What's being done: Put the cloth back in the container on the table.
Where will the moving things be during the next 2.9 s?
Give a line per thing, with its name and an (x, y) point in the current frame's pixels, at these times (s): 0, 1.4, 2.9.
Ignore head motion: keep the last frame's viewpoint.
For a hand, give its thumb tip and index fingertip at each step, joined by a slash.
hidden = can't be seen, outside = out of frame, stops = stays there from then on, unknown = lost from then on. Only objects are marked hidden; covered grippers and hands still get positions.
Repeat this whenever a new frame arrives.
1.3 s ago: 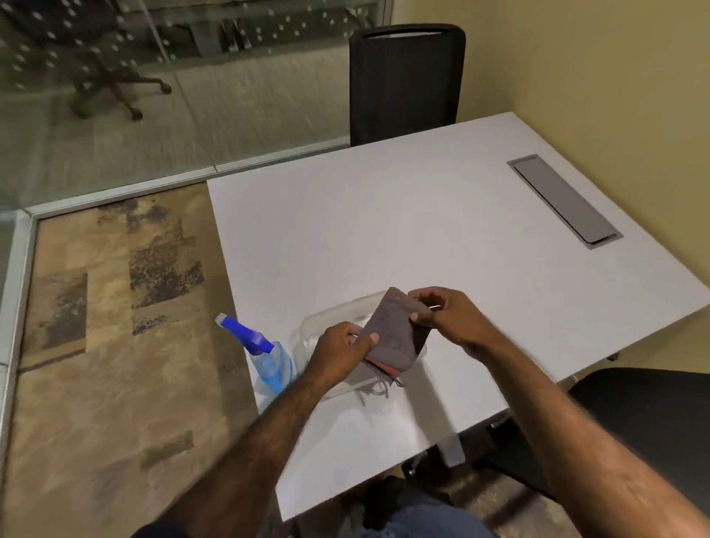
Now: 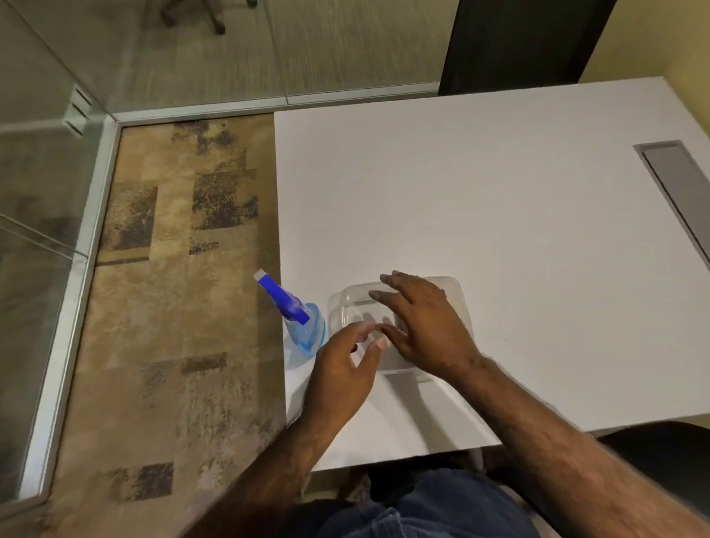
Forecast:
blue spray bottle: (303, 324) (323, 294) (369, 322)
left hand: (382, 339)/(374, 326) (335, 293)/(306, 264) (375, 267)/(361, 287)
right hand: (379, 326)/(379, 294) (321, 309)/(321, 280) (358, 327)/(359, 299)

